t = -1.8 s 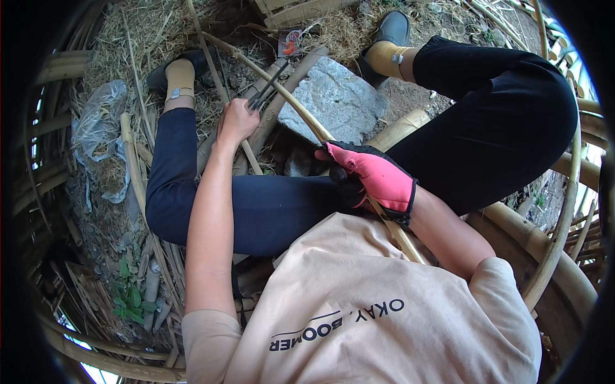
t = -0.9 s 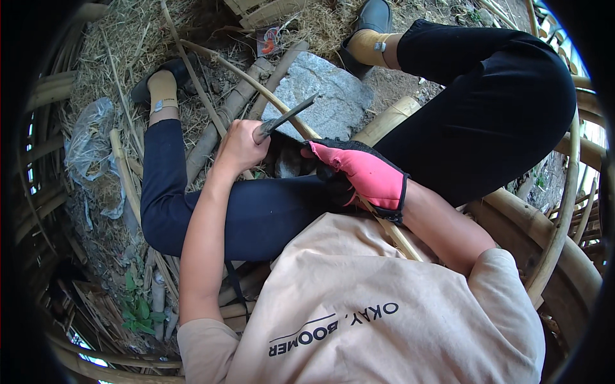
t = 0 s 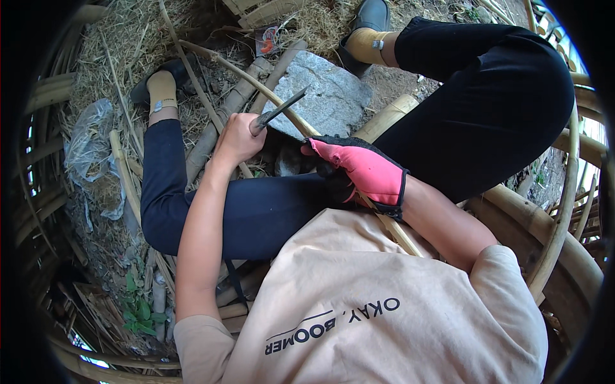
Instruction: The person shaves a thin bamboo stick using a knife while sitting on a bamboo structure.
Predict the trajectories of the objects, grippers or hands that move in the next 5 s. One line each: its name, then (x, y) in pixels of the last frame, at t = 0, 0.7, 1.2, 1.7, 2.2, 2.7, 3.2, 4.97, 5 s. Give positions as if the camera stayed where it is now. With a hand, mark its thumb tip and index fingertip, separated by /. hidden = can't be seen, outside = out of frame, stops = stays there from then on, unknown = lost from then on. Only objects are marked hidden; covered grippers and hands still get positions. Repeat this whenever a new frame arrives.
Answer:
dark metal knife: (275, 113) (267, 111) (278, 117) (253, 99) (265, 109) (258, 103) (264, 113) (249, 99) (251, 98)
left hand: (263, 123)/(253, 129) (260, 123)/(248, 131) (265, 127)/(253, 134) (244, 122)/(238, 128) (257, 127)/(246, 134) (252, 126)/(244, 131) (258, 125)/(246, 135) (244, 120)/(238, 127) (243, 118)/(238, 124)
right hand: (315, 143)/(304, 154) (315, 146)/(302, 155) (318, 144)/(307, 153) (315, 145)/(303, 154) (315, 146)/(306, 157) (315, 147)/(306, 162) (314, 147)/(305, 159) (309, 143)/(310, 170) (310, 142)/(310, 169)

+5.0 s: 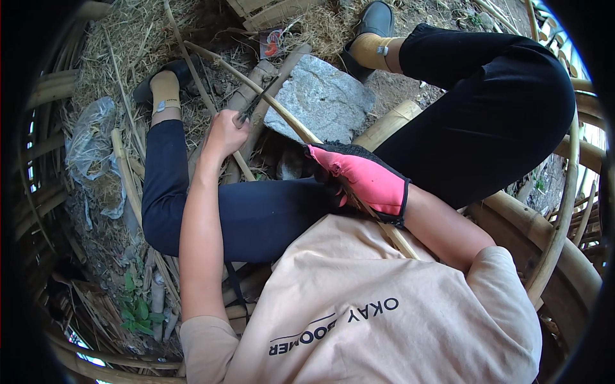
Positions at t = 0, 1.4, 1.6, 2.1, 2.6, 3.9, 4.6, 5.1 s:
dark metal knife: (255, 101) (252, 104) (259, 103) (231, 91) (261, 100) (240, 98) (242, 99) (234, 95)
left hand: (246, 121)/(240, 126) (250, 125)/(238, 132) (254, 125)/(242, 131) (227, 117)/(224, 123) (258, 118)/(245, 127) (239, 122)/(233, 130) (241, 121)/(232, 129) (235, 118)/(231, 127)
right hand: (313, 147)/(313, 173) (317, 141)/(309, 165) (323, 131)/(305, 153) (316, 141)/(305, 159) (318, 142)/(310, 167) (320, 141)/(317, 167) stops

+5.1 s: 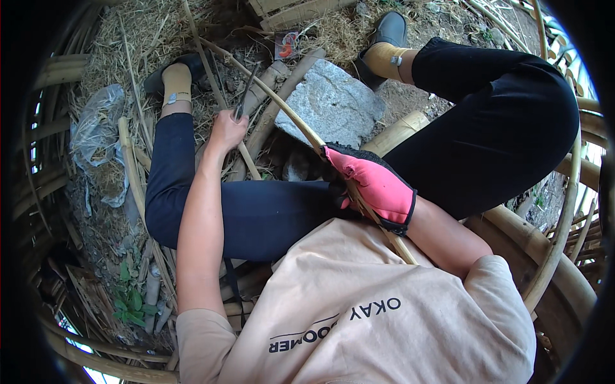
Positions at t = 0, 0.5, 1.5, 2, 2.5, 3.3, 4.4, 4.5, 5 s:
dark metal knife: (245, 94) (239, 94) (252, 94) (234, 88) (236, 91) (296, 126) (261, 109) (273, 115) (259, 108)
left hand: (244, 117)/(239, 125) (239, 114)/(235, 121) (247, 115)/(239, 121) (230, 110)/(228, 114) (235, 109)/(230, 115) (280, 144)/(261, 148) (253, 128)/(245, 135) (261, 133)/(252, 139) (254, 124)/(248, 131)
right hand: (329, 146)/(325, 171) (327, 148)/(324, 172) (330, 148)/(312, 159) (329, 150)/(309, 164) (331, 148)/(309, 163) (326, 150)/(319, 179) (319, 163)/(316, 157) (318, 162)/(315, 156) (316, 161)/(321, 179)

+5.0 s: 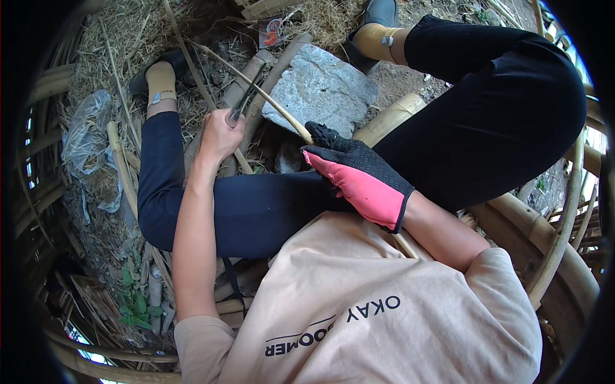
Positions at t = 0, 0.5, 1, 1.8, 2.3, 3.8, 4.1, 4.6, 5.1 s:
dark metal knife: (244, 100) (238, 95) (233, 92) (249, 92) (243, 82) (231, 80) (220, 81) (276, 120) (273, 120)
left hand: (240, 116)/(235, 124) (235, 118)/(230, 124) (230, 114)/(227, 120) (234, 112)/(230, 115) (233, 105)/(231, 110) (222, 102)/(220, 106) (222, 106)/(218, 112) (277, 136)/(253, 146) (269, 127)/(257, 138)
right hand: (304, 153)/(311, 171) (305, 157)/(310, 161) (304, 156)/(309, 156) (302, 159)/(309, 154) (303, 160)/(312, 161) (299, 161)/(307, 159) (299, 161)/(306, 163) (302, 147)/(298, 172) (298, 157)/(302, 173)

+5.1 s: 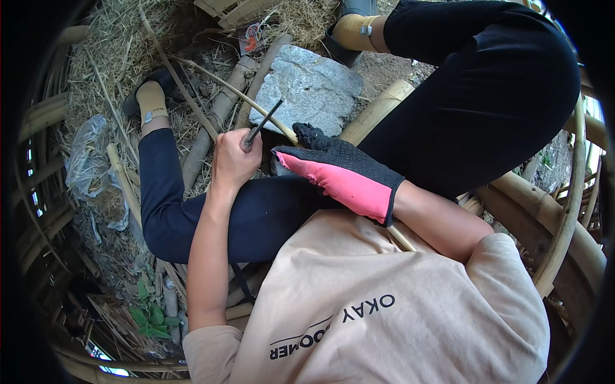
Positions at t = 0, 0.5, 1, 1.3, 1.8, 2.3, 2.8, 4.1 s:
dark metal knife: (261, 125) (259, 118) (264, 111) (230, 104) (248, 106) (257, 105) (236, 97) (218, 92)
left hand: (258, 132)/(248, 144) (251, 129)/(242, 140) (247, 124)/(240, 132) (225, 121)/(223, 128) (238, 118)/(232, 124) (244, 118)/(238, 124) (230, 114)/(224, 118) (221, 113)/(218, 119)
right hand: (282, 160)/(291, 175) (283, 164)/(292, 163) (286, 164)/(296, 155) (283, 164)/(287, 162) (286, 166)/(302, 156) (289, 162)/(288, 162) (284, 167)/(298, 150) (285, 171)/(297, 153)

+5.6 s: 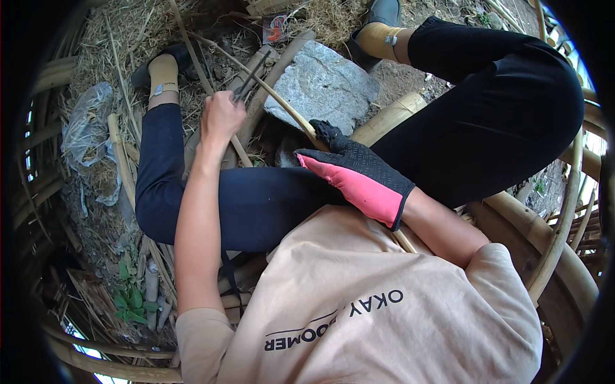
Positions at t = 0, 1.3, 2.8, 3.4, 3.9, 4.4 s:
dark metal knife: (250, 78) (280, 105) (246, 83) (287, 113) (253, 92) (280, 111)
left hand: (240, 103)/(234, 108) (266, 112)/(257, 120) (247, 106)/(243, 112) (274, 119)/(266, 127) (250, 106)/(244, 113) (274, 120)/(263, 129)
right hand: (300, 160)/(308, 141) (311, 146)/(302, 153) (313, 152)/(303, 155) (315, 145)/(307, 163) (312, 150)/(298, 153) (317, 147)/(298, 151)

